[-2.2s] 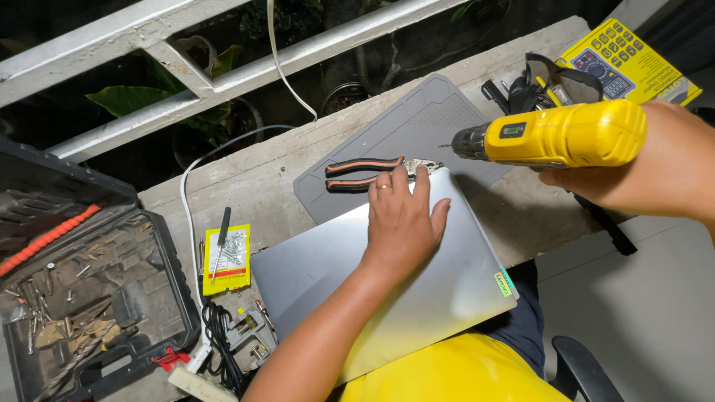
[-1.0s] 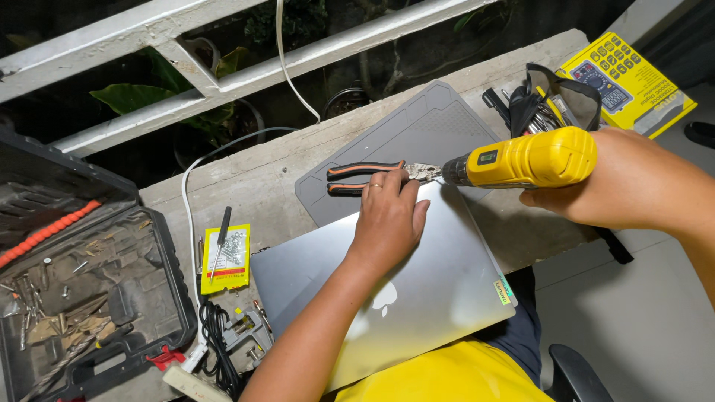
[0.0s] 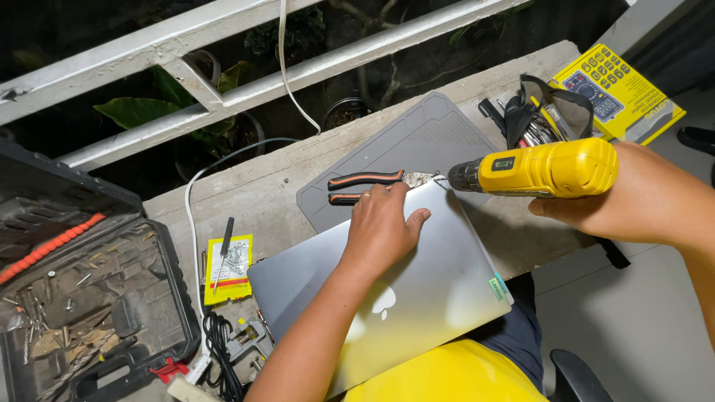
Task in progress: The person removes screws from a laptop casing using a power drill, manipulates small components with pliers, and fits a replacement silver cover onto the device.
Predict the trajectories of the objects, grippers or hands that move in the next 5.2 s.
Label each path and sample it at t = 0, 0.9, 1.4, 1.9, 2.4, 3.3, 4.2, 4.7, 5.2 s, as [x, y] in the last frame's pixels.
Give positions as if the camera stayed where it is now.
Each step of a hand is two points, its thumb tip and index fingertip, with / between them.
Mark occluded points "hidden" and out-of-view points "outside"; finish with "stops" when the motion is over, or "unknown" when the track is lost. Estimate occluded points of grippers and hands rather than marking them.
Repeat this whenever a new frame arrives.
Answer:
yellow cordless drill: [538, 171] [527, 163] [514, 165] [507, 164] [509, 166] [493, 163] [482, 166] [483, 168] [470, 185]
left hand: [426, 213]/[402, 201] [427, 227]/[410, 199] stops
right hand: [544, 212]/[525, 176] [530, 204]/[513, 172] [522, 204]/[515, 172] [516, 201]/[513, 169] [519, 203]/[515, 174] [508, 195]/[513, 170] [503, 193]/[512, 175] [504, 194]/[514, 176] [518, 202]/[509, 192]

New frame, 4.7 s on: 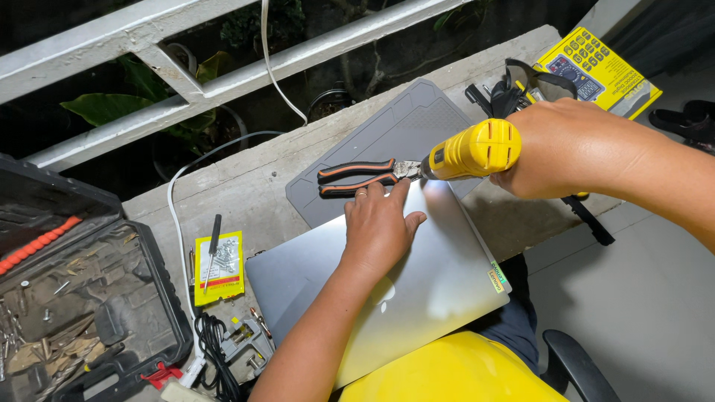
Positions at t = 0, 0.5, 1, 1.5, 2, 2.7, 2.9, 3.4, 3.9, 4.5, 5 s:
yellow cordless drill: [474, 152] [461, 169] [471, 156] [471, 163] [471, 165] [466, 175] [464, 176] [468, 169] stops
right hand: [495, 177]/[504, 159] [510, 184]/[500, 175] [496, 178]/[509, 168] [500, 184]/[512, 175] [504, 188]/[515, 177] [518, 195]/[496, 180] [514, 194]/[495, 180] [512, 189]/[507, 180] [507, 190]/[514, 178] [513, 189]/[509, 181] [514, 188]/[506, 178]

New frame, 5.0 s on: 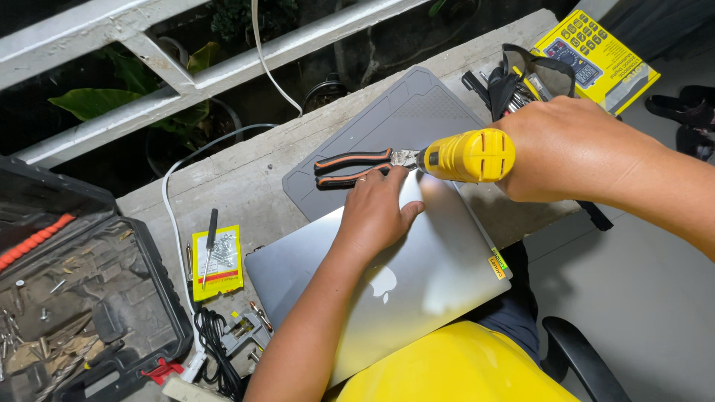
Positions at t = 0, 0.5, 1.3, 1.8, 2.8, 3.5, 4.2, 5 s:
yellow cordless drill: [468, 156] [471, 154] [464, 150] [464, 149] [472, 132] [466, 152] [544, 138] [565, 215]
left hand: [419, 205]/[402, 178] [420, 206]/[407, 167] [432, 202]/[409, 163] [431, 201]/[409, 162] [431, 201]/[407, 161] [432, 202]/[404, 165] [431, 199]/[405, 169] [402, 181]/[409, 180]
right hand: [513, 174]/[505, 164] [514, 171]/[515, 169] [504, 166]/[505, 161] [500, 163]/[501, 159] [496, 159]/[501, 137] [490, 173]/[518, 162] [546, 184]/[527, 145] [525, 242]/[522, 219]

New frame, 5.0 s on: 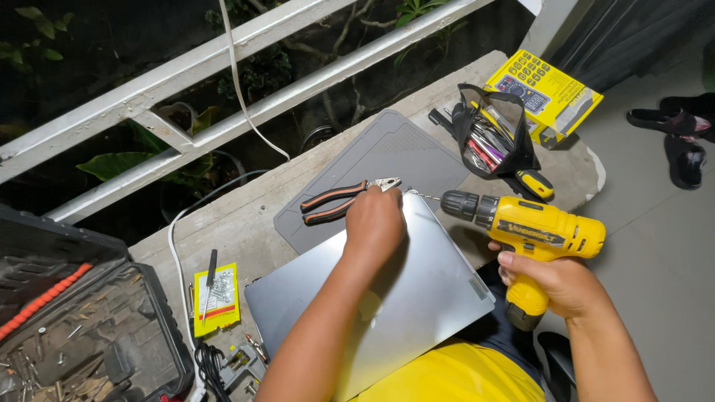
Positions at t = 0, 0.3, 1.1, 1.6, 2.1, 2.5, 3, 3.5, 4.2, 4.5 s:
yellow cordless drill: [534, 230] [544, 236] [530, 240] [522, 232] [533, 220] [504, 199] [502, 201] [499, 230] [485, 223] [480, 229]
orange and black pliers: [344, 201] [344, 201] [344, 201] [324, 206] [347, 201] stops
left hand: [383, 212]/[391, 210] [382, 201]/[392, 206] [385, 194]/[387, 191] [372, 191]/[371, 196] [377, 196]/[381, 201] [390, 213]/[381, 216] [403, 232]/[385, 219] [389, 238]/[372, 209] [369, 249]/[350, 230] [371, 247]/[351, 231]
right hand: [501, 259]/[497, 237] [519, 261]/[504, 251] [506, 267]/[498, 260] [500, 258]/[486, 250] [507, 245]/[497, 226] [486, 229]/[482, 216] [481, 232]/[473, 205] [493, 249]/[497, 225] [523, 240]/[502, 195] [511, 247]/[495, 203]

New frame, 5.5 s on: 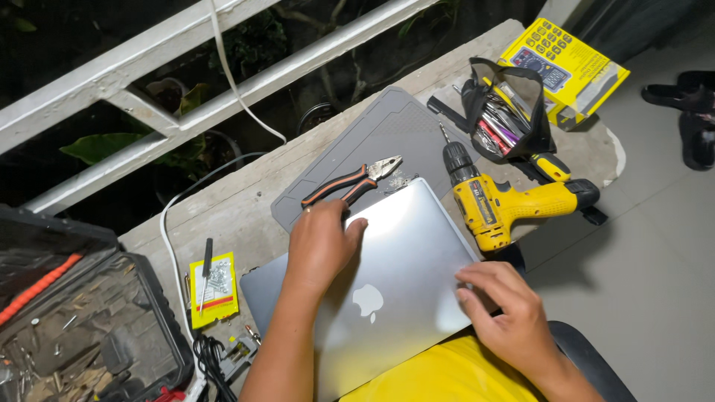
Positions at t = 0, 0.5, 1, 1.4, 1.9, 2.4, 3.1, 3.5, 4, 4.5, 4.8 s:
orange and black pliers: [355, 183] [354, 179] [314, 193] [277, 232] [165, 306] [111, 332] [129, 345] stops
gray silicone work mat: [371, 154] [371, 154] [371, 154] [371, 154] [371, 154] [371, 154] [371, 154] [371, 154] [365, 162] [345, 156] [342, 151]
silver laptop: [365, 288] [365, 288] [365, 288] [365, 288] [365, 288] [365, 288] [365, 288] [364, 292] [360, 305] [362, 311] [365, 311]
left hand: [364, 225]/[346, 215] [353, 203]/[344, 170] [324, 216]/[305, 191] [291, 251]/[271, 218] [190, 309]/[157, 299] [129, 324]/[103, 329] [315, 246]/[304, 249] [329, 227]/[315, 242] [318, 241]/[308, 261] [320, 245]/[312, 265] [327, 248]/[315, 263]
right hand: [464, 289]/[459, 273] [418, 254]/[413, 244] [395, 255]/[389, 248] [379, 266]/[371, 259] [358, 284]/[353, 280] [364, 276]/[358, 274] [409, 196]/[398, 188] [441, 196]/[428, 188] [443, 202]/[434, 193] [397, 159]/[403, 161] [395, 161]/[394, 156]

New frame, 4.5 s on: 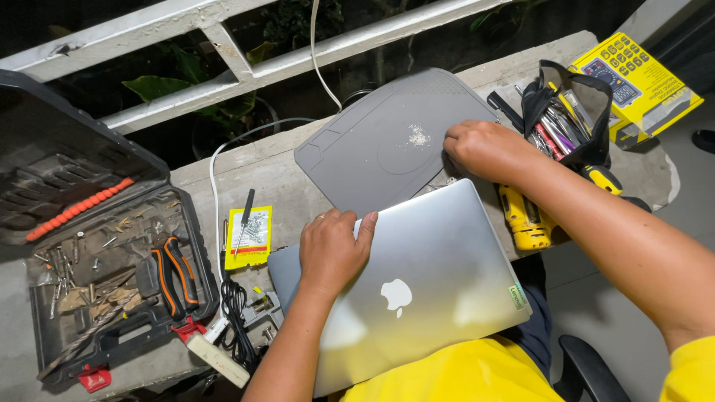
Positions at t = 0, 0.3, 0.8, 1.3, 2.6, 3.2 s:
gray silicone work mat: [393, 141] [391, 135] [391, 133] [389, 129] [377, 91] [370, 119]
left hand: [369, 213]/[354, 232] [375, 218]/[356, 231] [377, 207]/[358, 216] [386, 201]/[360, 194] [316, 102]/[320, 98] [324, 157]/[325, 164]
right hand: [453, 148]/[459, 151] [449, 150]/[450, 145] [449, 142]/[457, 141] [452, 132]/[458, 129] [441, 84]/[435, 94] [430, 123]/[427, 121]

